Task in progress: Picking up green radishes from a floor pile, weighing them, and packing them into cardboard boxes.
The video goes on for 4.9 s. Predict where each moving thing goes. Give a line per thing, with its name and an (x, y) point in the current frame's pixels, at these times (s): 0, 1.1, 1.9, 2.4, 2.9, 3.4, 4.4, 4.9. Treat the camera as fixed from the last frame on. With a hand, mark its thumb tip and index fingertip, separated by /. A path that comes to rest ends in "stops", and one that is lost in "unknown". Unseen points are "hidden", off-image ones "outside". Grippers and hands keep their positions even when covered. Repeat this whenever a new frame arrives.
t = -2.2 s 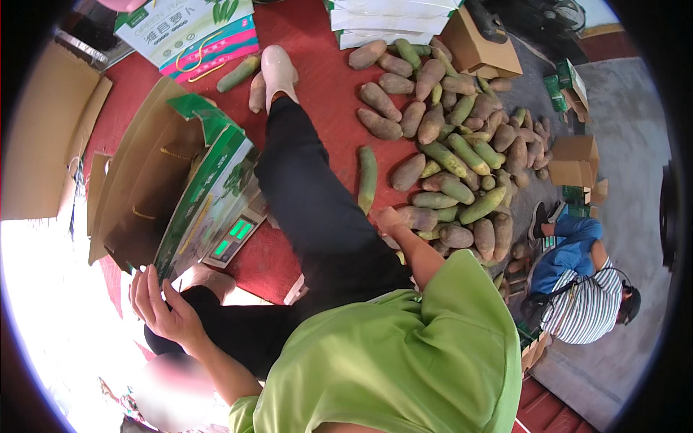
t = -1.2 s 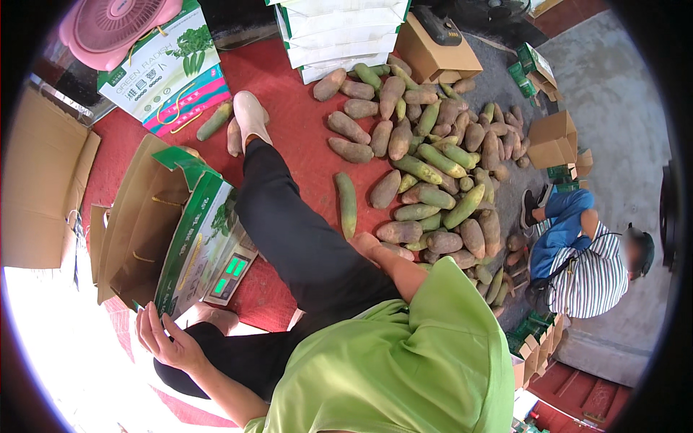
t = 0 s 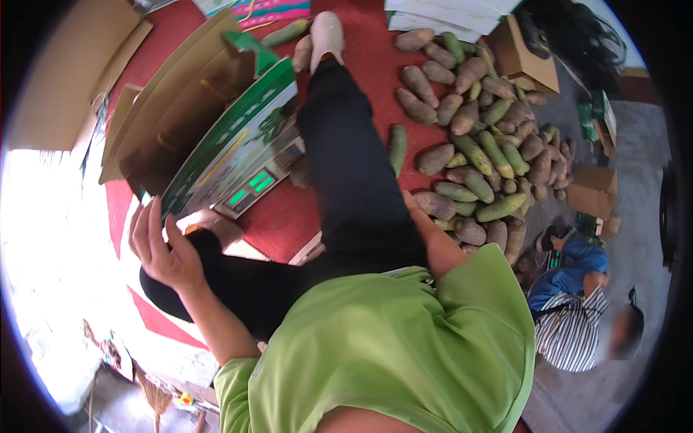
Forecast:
green and white cardboard radish box: (200, 124) (247, 79) (269, 84) (269, 84) (273, 81) (262, 80) (265, 82) (255, 80)
long green radish: (397, 149) (397, 149) hidden hidden (491, 66) (223, 87) hidden hidden
left hand: (172, 210)/(162, 195) (210, 156)/(204, 138) (228, 160)/(215, 132) (223, 156)/(216, 137) (218, 159)/(207, 139) (206, 160)/(199, 139) (190, 148)/(188, 134) (165, 141)/(168, 131)
right hand: (384, 202)/(387, 202) (421, 206)/(424, 207) (440, 173)/(445, 174) (454, 179)/(458, 177) (494, 112)/(510, 86) (248, 74)/(228, 44) (431, 209)/(436, 214) (428, 213)/(431, 210)

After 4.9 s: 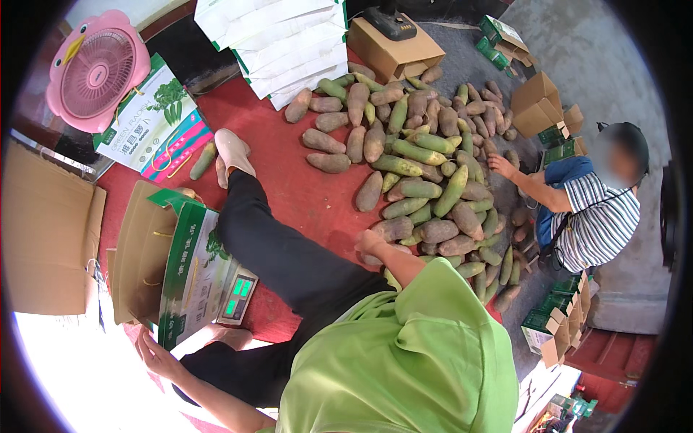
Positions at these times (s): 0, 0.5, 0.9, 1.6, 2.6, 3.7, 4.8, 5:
green and white cardboard radish box: (173, 263) (175, 256) (174, 266) (167, 262) (152, 267) outside (215, 413) (215, 413)
left hand: (144, 331)/(142, 325) (137, 333)/(136, 327) (136, 337)/(134, 330) (140, 338)/(137, 330) (172, 312)/(164, 307) outside (194, 411)/(189, 406) (179, 366)/(173, 359)
right hand: (359, 248)/(361, 243) (365, 236)/(365, 236) (362, 212)/(362, 207) (340, 160)/(349, 164) (138, 196)/(130, 189) (110, 371)/(108, 365) (150, 227)/(151, 221) (224, 113)/(226, 108)

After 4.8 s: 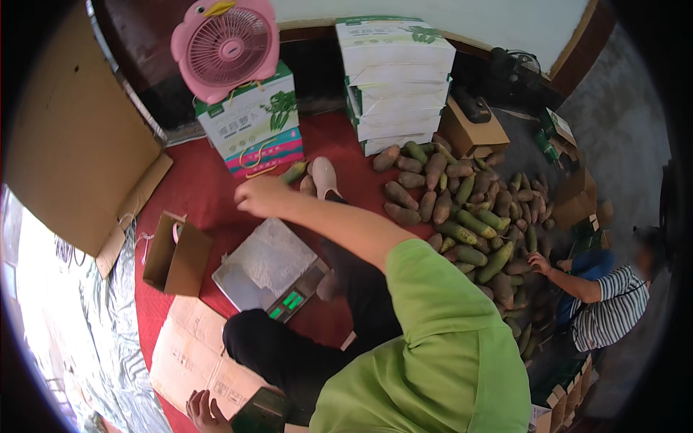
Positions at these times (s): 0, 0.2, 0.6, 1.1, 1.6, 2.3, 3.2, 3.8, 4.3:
green and white cardboard radish box: (392, 45) (392, 45) (392, 45) (388, 52) (388, 49) (409, 45) (242, 197) (234, 255) (237, 258)
left hand: (210, 401)/(206, 395) (219, 352)/(216, 342) (250, 257)/(250, 241) (304, 105)/(303, 104) (340, 48)/(331, 55) (383, 120)/(378, 74) (204, 286)/(194, 273) (174, 323)/(172, 312) (210, 289)/(200, 258)
right hand: (242, 213)/(241, 208) (338, 144)/(337, 140) (411, 89)/(417, 79) (442, 48)/(457, 52) (440, 47)/(444, 53) (472, 116)/(469, 109) (315, 174)/(309, 175) (294, 223)/(285, 219) (424, 219)/(421, 213)

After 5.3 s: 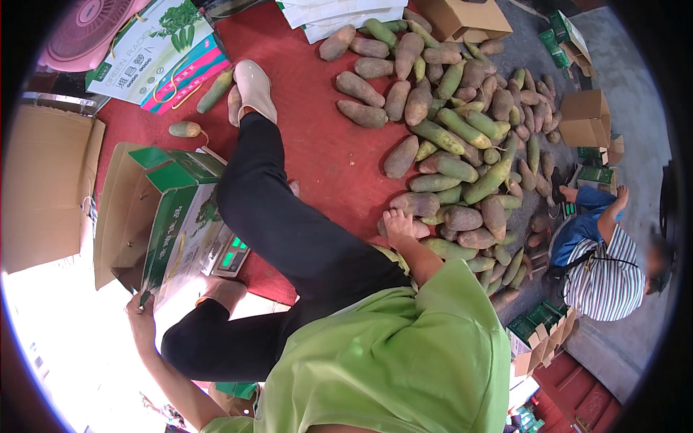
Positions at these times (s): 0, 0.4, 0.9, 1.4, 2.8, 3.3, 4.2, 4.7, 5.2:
brown soil-covered radish: (403, 228) (348, 198) (352, 195) (361, 171) hidden hidden hidden hidden hidden
left hand: (151, 299)/(147, 293) (152, 292)/(151, 289) (162, 305)/(151, 286) (159, 304)/(157, 297) (166, 304)/(165, 292) (155, 297)/(152, 290) (150, 297)/(147, 288) (150, 299)/(147, 291) (158, 298)/(154, 291)
right hand: (391, 233)/(386, 214) (354, 209)/(354, 185) (362, 215)/(366, 185) (369, 190)/(375, 162) (193, 253)/(191, 246) (212, 161)/(206, 147) (411, 202)/(409, 190) (395, 211)/(398, 205) (405, 209)/(404, 201)

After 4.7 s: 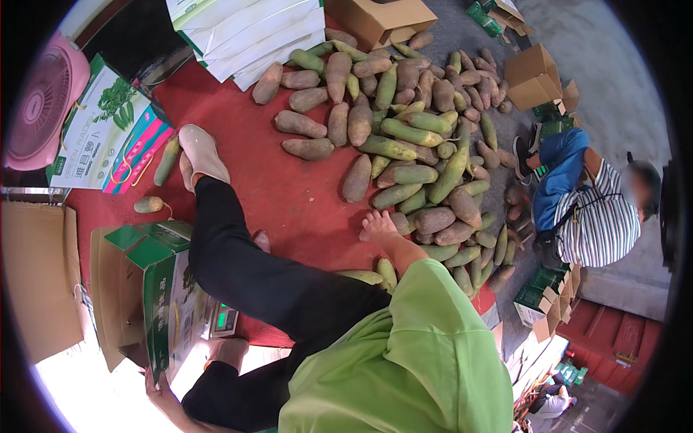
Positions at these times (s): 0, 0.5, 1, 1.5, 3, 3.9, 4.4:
green and white cardboard radish box: (152, 298) (147, 291) (140, 312) (146, 323) (152, 306) (146, 308) (145, 305)
brown soil-covered radish: (388, 225) (381, 228) (297, 157) (127, 328) hidden hidden hidden
dusty green radish with thin root: (396, 195) (396, 195) (396, 195) (396, 195) (396, 195) (393, 196) (343, 223)
left hand: (160, 375)/(155, 369) (166, 374)/(161, 368) (173, 378)/(168, 370) (175, 384)/(170, 374) (160, 375)/(157, 371) (160, 383)/(160, 384) (160, 385)/(159, 383)
right hand: (365, 234)/(367, 227) (375, 229)/(372, 222) (300, 184)/(291, 141) (145, 330)/(113, 320) (376, 255)/(378, 253) (382, 193)/(386, 199) (333, 239)/(337, 239)

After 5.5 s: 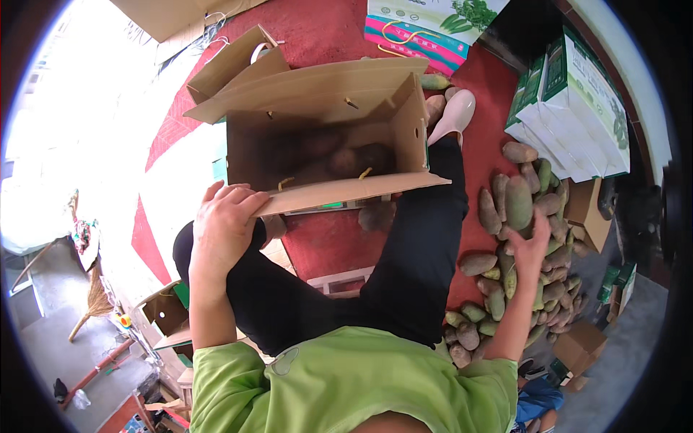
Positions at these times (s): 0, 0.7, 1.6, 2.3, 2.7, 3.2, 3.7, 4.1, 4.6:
green and white cardboard radish box: (323, 135) (303, 133) (330, 124) (307, 112) (302, 112) (303, 109) (306, 115) (326, 122) (322, 131)
dusty green radish with thin root: (519, 202) (364, 118) hidden hidden hidden hidden hidden (348, 131) (348, 131)
tapered green radish: (399, 298) (399, 298) (399, 298) (399, 298) (399, 298) (399, 298) (403, 271) (433, 269) (547, 176)
short light green radish: hidden hidden hidden (411, 320) (403, 322) (453, 283) (457, 280) stops
left hand: (253, 212)/(263, 197) (258, 201)/(266, 190) (251, 186)/(254, 178) (220, 170)/(219, 165) (215, 168)/(216, 164) (216, 169)/(216, 168) (223, 178)/(221, 175) (248, 194)/(252, 184) (253, 207)/(263, 193)
right hand: (507, 234)/(528, 210) (356, 135)/(341, 120) (484, 174)/(483, 159) (403, 321)/(416, 314) (399, 311)/(408, 310) (458, 282)/(466, 283) (414, 257)/(425, 261) (431, 264)/(439, 260) (578, 215)/(596, 197)

